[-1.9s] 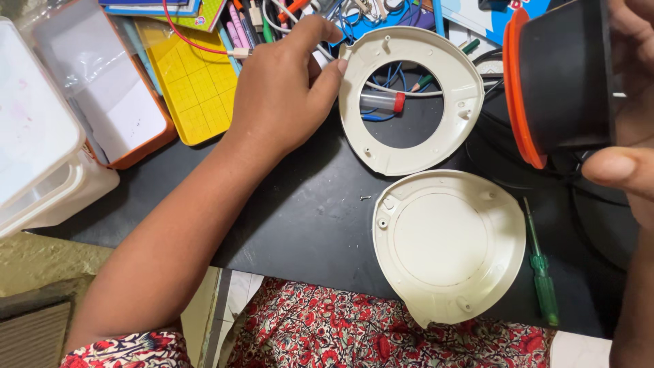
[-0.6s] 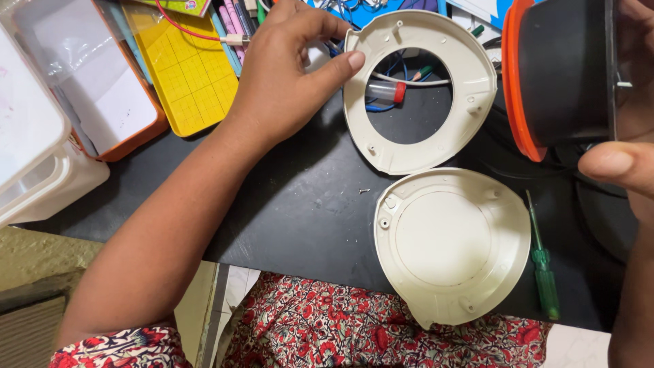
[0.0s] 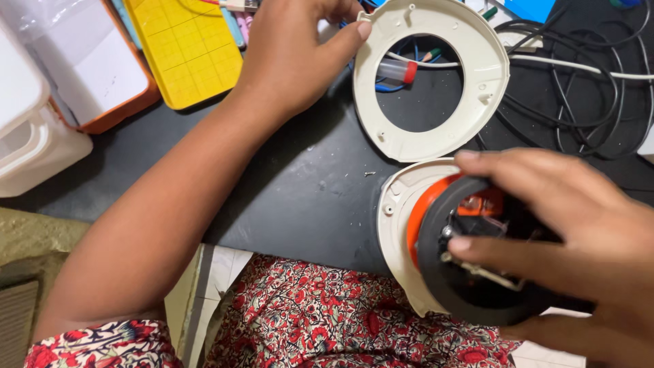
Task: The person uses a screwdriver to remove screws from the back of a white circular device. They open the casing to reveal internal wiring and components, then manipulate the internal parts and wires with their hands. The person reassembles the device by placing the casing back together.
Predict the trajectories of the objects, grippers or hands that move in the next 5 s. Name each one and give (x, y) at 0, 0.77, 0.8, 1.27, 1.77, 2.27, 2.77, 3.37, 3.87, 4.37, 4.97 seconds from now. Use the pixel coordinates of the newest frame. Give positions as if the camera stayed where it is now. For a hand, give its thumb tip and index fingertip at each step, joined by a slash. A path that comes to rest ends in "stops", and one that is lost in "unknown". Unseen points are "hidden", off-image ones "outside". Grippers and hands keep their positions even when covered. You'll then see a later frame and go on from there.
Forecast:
white ring-shaped casing cover: (429, 79) (430, 74) (429, 73) (455, 79) (455, 79) (455, 79) (455, 79) (455, 79) (456, 56) (496, 98) (564, 269)
black and orange cord reel: (482, 248) (447, 243) (448, 243) (494, 235) stops
left hand: (364, 29)/(353, 18) (362, 15)/(348, 11) (361, 15)/(349, 10) (409, 41)/outside outside outside outside (460, 275)/(459, 276) (389, 65)/outside (362, 153)/(339, 49) (454, 303)/(543, 310)
right hand: (503, 326)/(444, 240) (439, 324)/(455, 227) (444, 328)/(466, 231) (458, 361)/(442, 335) (409, 317)/(392, 302) (442, 314)/(428, 301) (491, 307)/(479, 294) (542, 310)/(536, 292) (510, 309)/(501, 298) (511, 318)/(500, 302) (503, 316)/(489, 301)

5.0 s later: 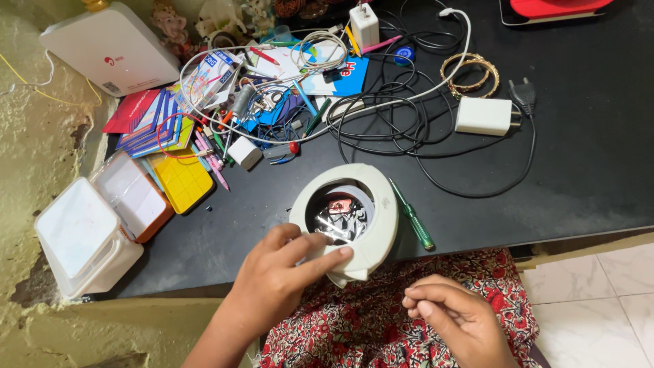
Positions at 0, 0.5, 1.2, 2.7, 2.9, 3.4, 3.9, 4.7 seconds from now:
white ring-shaped casing cover: (343, 220) (347, 223) (350, 233) (367, 225) (368, 225) (367, 224) (351, 230) (349, 227)
left hand: (315, 265)/(347, 247) (327, 280)/(352, 258) (341, 233)/(330, 189) (355, 223)/(351, 188) (352, 216)/(353, 188) (348, 196)/(358, 178) (329, 202)/(328, 186) (308, 195)/(322, 176)
right hand: (424, 306)/(409, 296) (421, 301)/(407, 292) (377, 305)/(377, 274) (373, 295)/(373, 268) (372, 300)/(376, 271) (381, 286)/(382, 263) (368, 287)/(374, 256) (330, 292)/(342, 256)

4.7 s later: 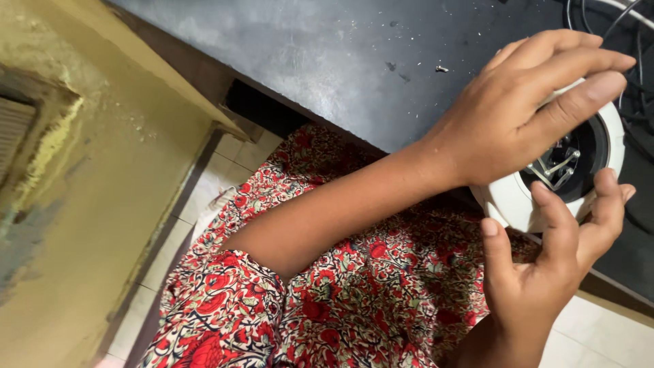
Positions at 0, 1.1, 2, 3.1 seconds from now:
white ring-shaped casing cover: (549, 158) (533, 160) (571, 163) outside
black and orange cord reel: (560, 158) (560, 158) (560, 158) (607, 171)
white round casing base: hidden (521, 177) (537, 183) (631, 219)
left hand: (597, 100)/(605, 75) (546, 91)/(600, 49) (532, 83)/(580, 50) (581, 211)/(612, 202)
right hand: (482, 218)/(531, 192) (488, 240)/(528, 195) (512, 233)/(563, 206) (635, 269)/outside

